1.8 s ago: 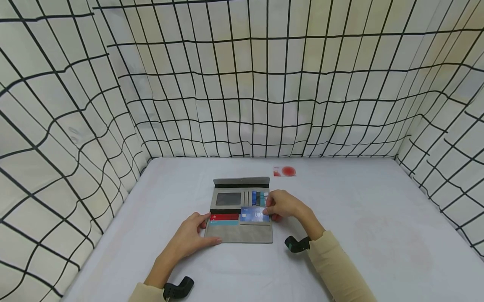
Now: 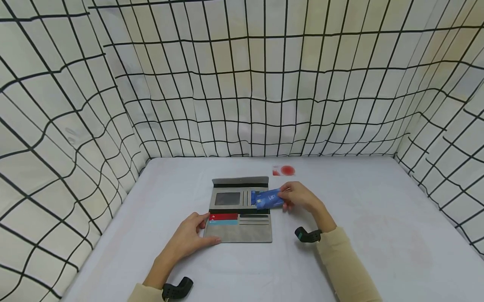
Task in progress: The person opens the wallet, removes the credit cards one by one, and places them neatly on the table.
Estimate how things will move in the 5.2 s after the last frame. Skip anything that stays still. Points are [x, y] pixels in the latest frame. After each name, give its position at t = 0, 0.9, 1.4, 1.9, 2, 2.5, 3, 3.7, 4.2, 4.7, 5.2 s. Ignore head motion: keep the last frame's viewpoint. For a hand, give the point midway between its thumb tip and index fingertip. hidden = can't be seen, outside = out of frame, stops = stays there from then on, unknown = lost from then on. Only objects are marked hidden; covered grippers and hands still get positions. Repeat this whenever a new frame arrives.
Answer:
dark blue VIP card: [270, 199] [283, 188] [287, 184] stops
right hand: [268, 193] [283, 188] [287, 185] [287, 183] [287, 183] [287, 183] [288, 182] [284, 182] [272, 188] [262, 201] [256, 209]

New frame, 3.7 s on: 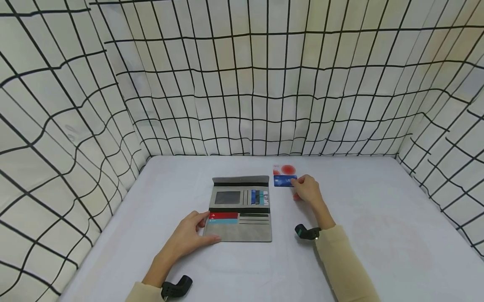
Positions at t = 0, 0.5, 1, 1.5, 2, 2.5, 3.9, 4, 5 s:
right hand: [284, 182] [272, 188] [262, 201] [256, 208] [255, 212] [253, 213] [252, 209] stops

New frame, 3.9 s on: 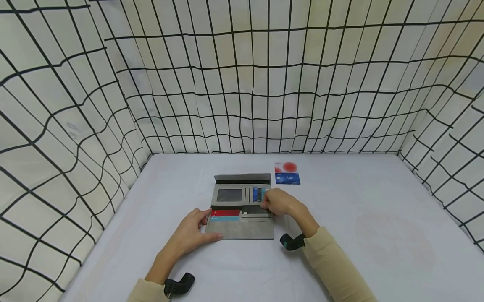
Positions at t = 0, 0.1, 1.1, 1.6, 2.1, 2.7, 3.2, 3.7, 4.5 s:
black card: [256, 211] [256, 210] [256, 208] [256, 208] [257, 206] [260, 202] [264, 198] [272, 196] [285, 193]
right hand: [253, 207] [253, 206] [255, 205] [255, 205] [256, 203] [258, 198] [263, 194] [272, 192] [286, 187]

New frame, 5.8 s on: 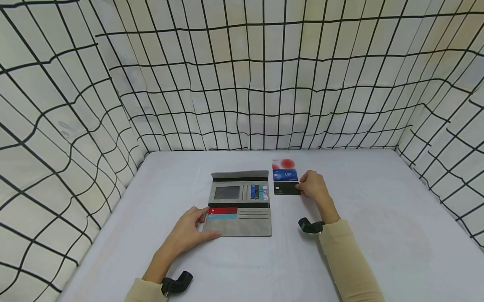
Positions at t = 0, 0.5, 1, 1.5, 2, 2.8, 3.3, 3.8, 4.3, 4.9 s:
right hand: [289, 184] [290, 184] [288, 180] [280, 177] [271, 178] [250, 184] [238, 193] [227, 204] [224, 213] [223, 214]

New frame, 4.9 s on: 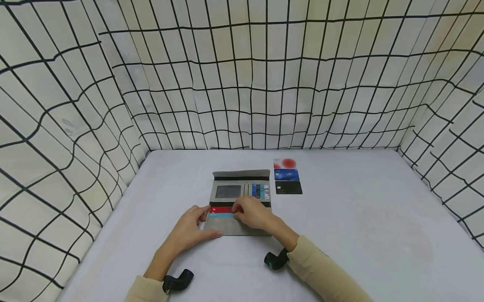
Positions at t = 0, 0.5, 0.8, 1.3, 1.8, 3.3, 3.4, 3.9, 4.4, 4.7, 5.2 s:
turquoise VIP card: [224, 216] [224, 215] [223, 215] [224, 215] [224, 214] [225, 212] [225, 211] [226, 206] [227, 206] [230, 203] [237, 203]
right hand: [224, 213] [223, 213] [223, 213] [224, 213] [225, 210] [225, 207] [226, 206] [228, 201] [228, 202] [229, 200] [237, 198]

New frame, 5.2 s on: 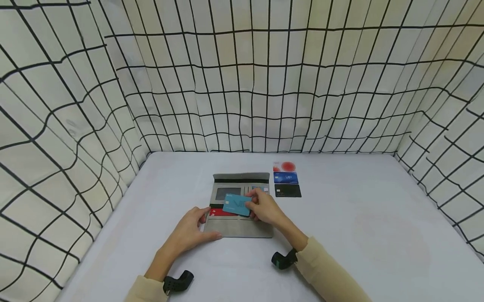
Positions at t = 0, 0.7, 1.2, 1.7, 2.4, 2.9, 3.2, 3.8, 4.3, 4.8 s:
turquoise VIP card: [237, 205] [254, 205] [269, 196] [284, 195] [288, 203] stops
right hand: [237, 199] [255, 199] [270, 192] [284, 192] [290, 201] stops

